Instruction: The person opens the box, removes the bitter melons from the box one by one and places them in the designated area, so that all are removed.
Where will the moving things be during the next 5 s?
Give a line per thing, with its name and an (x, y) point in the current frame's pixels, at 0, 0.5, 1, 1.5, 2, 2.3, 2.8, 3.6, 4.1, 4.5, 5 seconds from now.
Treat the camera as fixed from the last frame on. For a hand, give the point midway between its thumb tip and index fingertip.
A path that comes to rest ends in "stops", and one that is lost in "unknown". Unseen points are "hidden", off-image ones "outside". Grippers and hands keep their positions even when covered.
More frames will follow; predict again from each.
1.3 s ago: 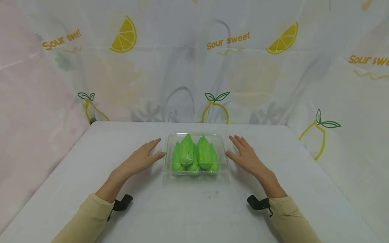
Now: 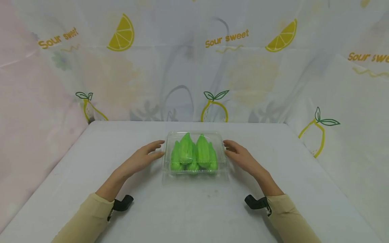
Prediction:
left hand: (160, 147) (160, 148) (160, 149) (161, 148) (160, 149) (160, 150) (161, 155) (162, 156) (163, 157) stops
right hand: (221, 146) (221, 148) (222, 148) (220, 148) (221, 151) (221, 152) stops

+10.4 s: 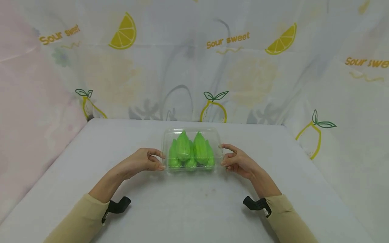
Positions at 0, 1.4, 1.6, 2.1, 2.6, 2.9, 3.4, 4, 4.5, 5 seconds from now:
right hand: (217, 155) (218, 157) (218, 156) (219, 160) (219, 161) (220, 161) (220, 162) (220, 163) (220, 163) (221, 155)

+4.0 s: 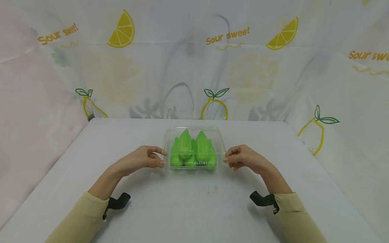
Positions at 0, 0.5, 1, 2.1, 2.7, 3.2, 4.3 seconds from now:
left hand: (161, 160) (161, 160) (160, 161) (161, 156) (160, 148) (161, 150) (162, 151)
right hand: (221, 162) (221, 161) (222, 153) (224, 147) (226, 141) (227, 137) (226, 131)

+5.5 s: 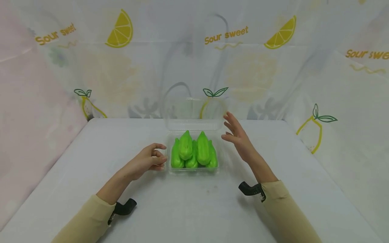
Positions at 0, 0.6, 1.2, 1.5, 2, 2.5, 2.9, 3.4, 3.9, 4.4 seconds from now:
clear plastic clamshell box: (194, 140) (195, 140) (195, 140) (195, 141) (195, 143) (196, 146) (196, 148) stops
left hand: (162, 153) (163, 155) (163, 155) (163, 156) (164, 157) (163, 159) (163, 162) stops
right hand: (222, 123) (221, 122) (219, 121) (218, 123) (218, 125) (217, 128) (217, 130) (217, 132) (217, 132) (222, 129)

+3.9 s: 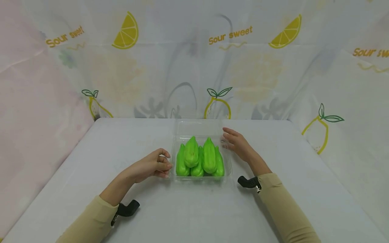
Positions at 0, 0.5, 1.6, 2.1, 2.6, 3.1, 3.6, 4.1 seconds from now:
right hand: (221, 132) (226, 129) (219, 133) (209, 141) (204, 149) (201, 152) (200, 153) (200, 156)

